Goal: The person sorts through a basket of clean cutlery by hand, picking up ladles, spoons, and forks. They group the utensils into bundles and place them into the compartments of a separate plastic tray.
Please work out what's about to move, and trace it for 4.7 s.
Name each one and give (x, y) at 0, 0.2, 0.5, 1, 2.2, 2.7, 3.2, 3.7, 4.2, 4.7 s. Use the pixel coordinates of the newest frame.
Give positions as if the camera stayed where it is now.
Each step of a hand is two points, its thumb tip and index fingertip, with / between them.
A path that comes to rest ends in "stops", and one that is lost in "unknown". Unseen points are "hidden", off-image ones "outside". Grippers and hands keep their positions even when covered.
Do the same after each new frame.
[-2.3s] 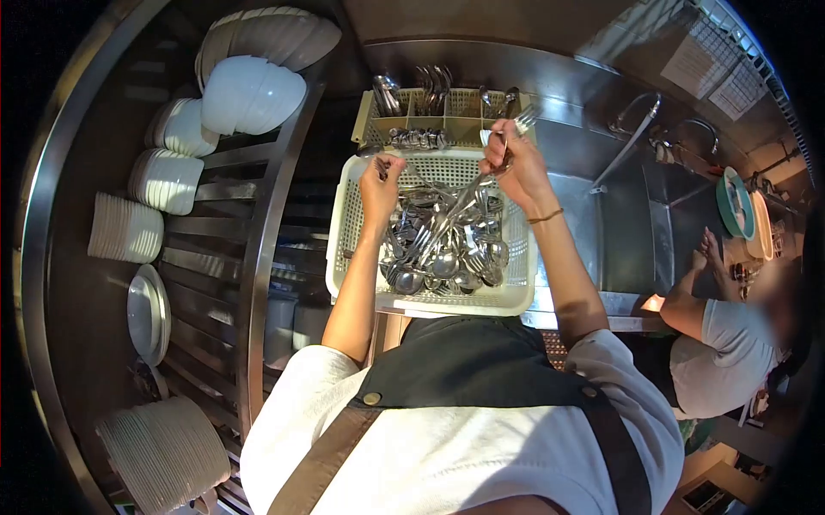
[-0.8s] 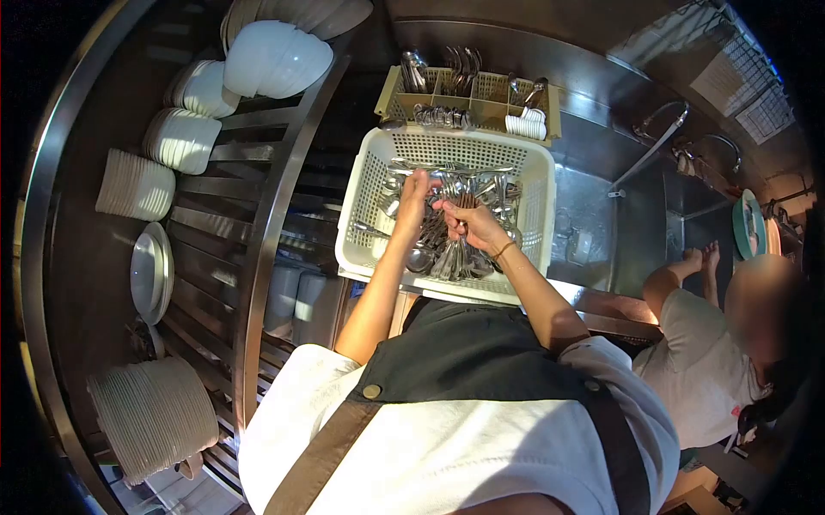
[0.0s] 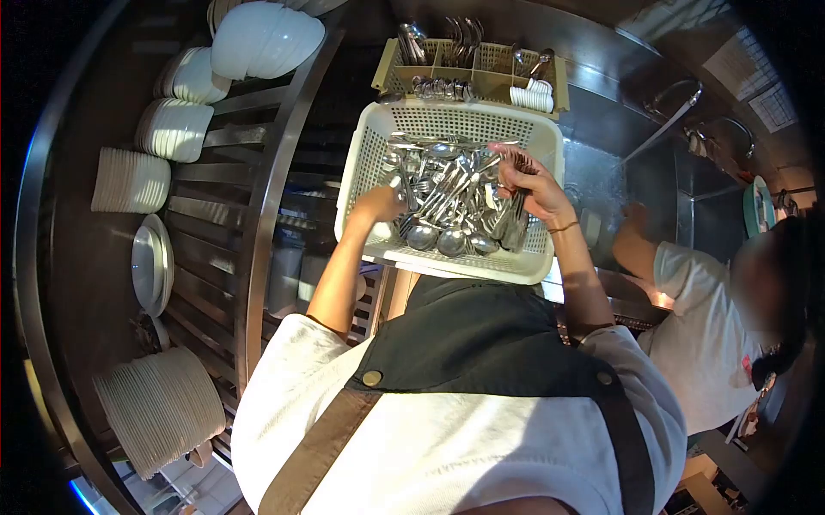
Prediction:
bundle of metal forks: (516, 200) (491, 215) (484, 221) (485, 200) (451, 234) (444, 225) (447, 213) (440, 209) (438, 179) (424, 185)
metal fork: hidden (406, 218) (403, 215) (375, 187) hidden hidden hidden hidden hidden hidden
metal fork: hidden hidden hidden hidden hidden hidden (402, 216) (393, 205) (390, 189) (392, 149)
left hand: (405, 210)/(395, 207) (412, 231)/(401, 221) (393, 219)/(391, 206) (348, 167)/(349, 161) (400, 236)/(390, 218) (394, 238)/(388, 216) (399, 236)/(397, 214) (385, 216)/(385, 200) (362, 174)/(363, 156) (389, 134)/(381, 122)
right hand: (507, 167)/(496, 155) (467, 192)/(470, 194) (463, 203)/(458, 204) (460, 160)/(467, 176) (444, 230)/(431, 226) (430, 210)/(415, 208) (431, 197)/(418, 192) (430, 200)/(418, 193) (418, 180)/(424, 171) (408, 174)/(412, 178)

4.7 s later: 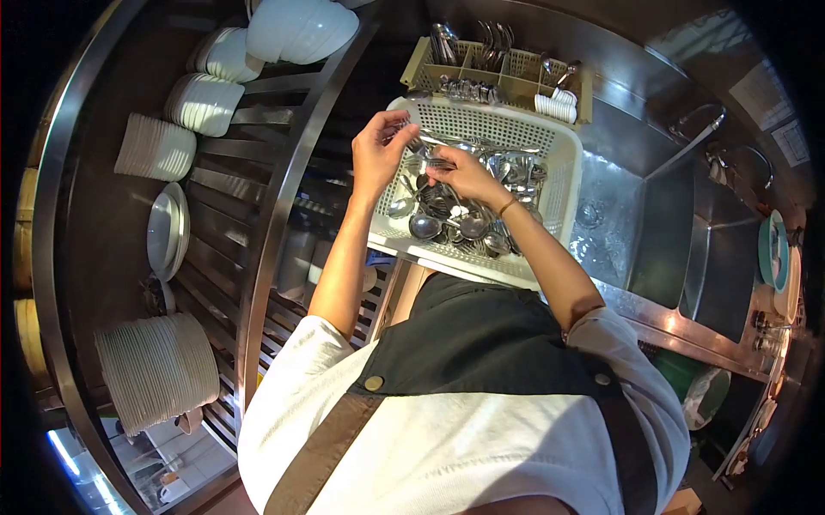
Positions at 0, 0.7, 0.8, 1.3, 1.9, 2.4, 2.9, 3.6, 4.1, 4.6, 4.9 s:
bundle of metal forks: (441, 180) (515, 188) (518, 190) (498, 208) (519, 210) (535, 190) (552, 192) (557, 210) (502, 251) (549, 221) (562, 180)
left hand: (411, 127)/(405, 115) (440, 159)/(430, 153) (441, 197)/(430, 187) (440, 207)/(432, 189) (434, 202)/(433, 190) (432, 148)/(420, 146) (475, 208)/(450, 192) (481, 138)/(483, 135) (482, 149)/(474, 142) (448, 138)/(445, 139) (481, 104)/(477, 100)
right hand: (426, 168)/(430, 172) (498, 154)/(494, 142) (503, 157)/(501, 146) (471, 182)/(472, 177) (500, 184)/(503, 187) (517, 152)/(519, 157) (551, 152)/(552, 141) (545, 179)/(550, 177) (488, 255)/(489, 244) (529, 210)/(532, 204) (554, 145)/(550, 142)

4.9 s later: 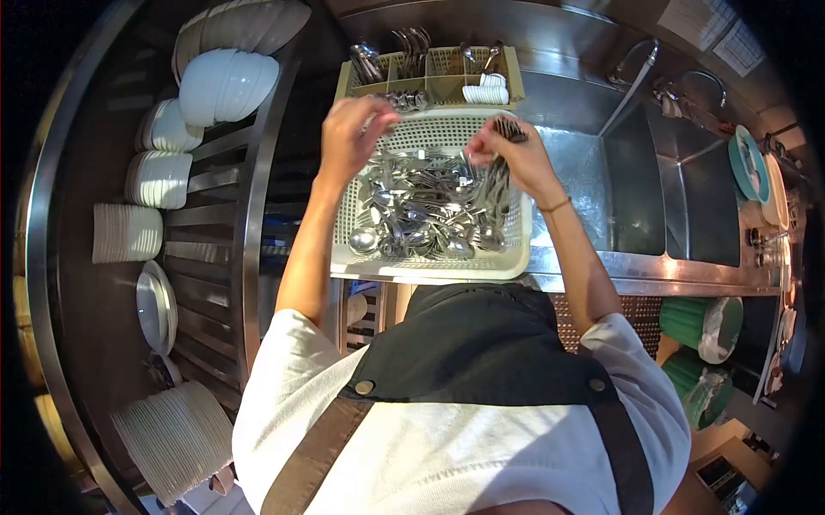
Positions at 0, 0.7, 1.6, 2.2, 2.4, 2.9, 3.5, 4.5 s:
bundle of metal forks: (499, 164) (467, 219) (454, 228) (458, 227) (458, 224) (498, 196) (450, 200) (385, 196)
metal fork: hidden hidden hidden hidden (458, 174) (400, 161) (436, 202) hidden
left hand: (397, 116)/(391, 114) (431, 163)/(431, 153) (451, 164)/(453, 146) (465, 167)/(466, 158) (462, 167)/(464, 157) (414, 124)/(411, 130) (433, 171)/(432, 165) (342, 178)/(347, 178)
right hand: (480, 132)/(477, 130) (453, 220)/(460, 216) (445, 234)/(452, 221) (451, 233)/(454, 219) (451, 230)/(454, 220) (479, 182)/(481, 184) (438, 184)/(447, 179) (389, 184)/(383, 179)

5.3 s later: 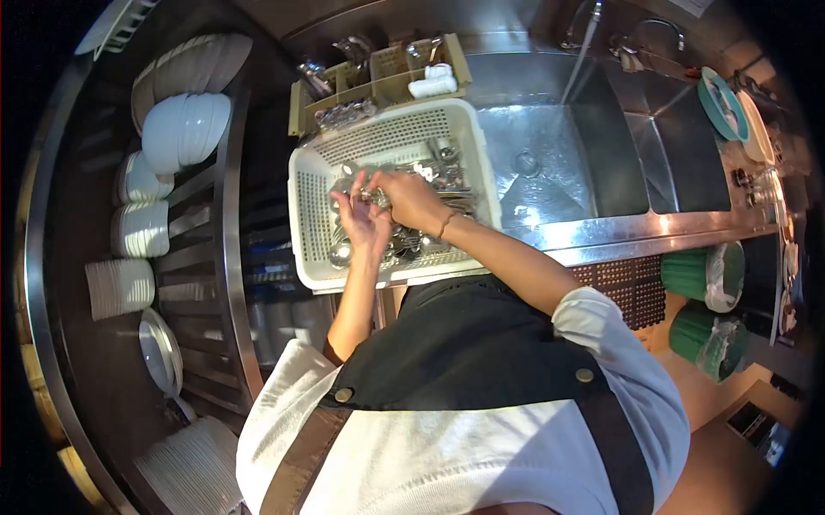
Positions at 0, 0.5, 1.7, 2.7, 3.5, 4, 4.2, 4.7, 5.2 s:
bundle of metal forks: (383, 200) (373, 217) (418, 187) (336, 42) (351, 46) (358, 49) stops
left hand: (331, 193)/(367, 174) (338, 213)/(360, 199) (432, 213)/(430, 211) (359, 69)/(320, 49) (367, 53)/(366, 47) (373, 57)/(367, 59) (364, 56)/(347, 51) (433, 161)/(436, 155) (399, 155)/(399, 151)
right hand: (387, 204)/(374, 183) (383, 219)/(364, 203) (402, 173)/(396, 163) (325, 39)/(317, 31) (339, 48)/(348, 27) (487, 132)/(482, 121) (478, 94)/(473, 101) (455, 165)/(456, 161) (448, 170)/(449, 171)

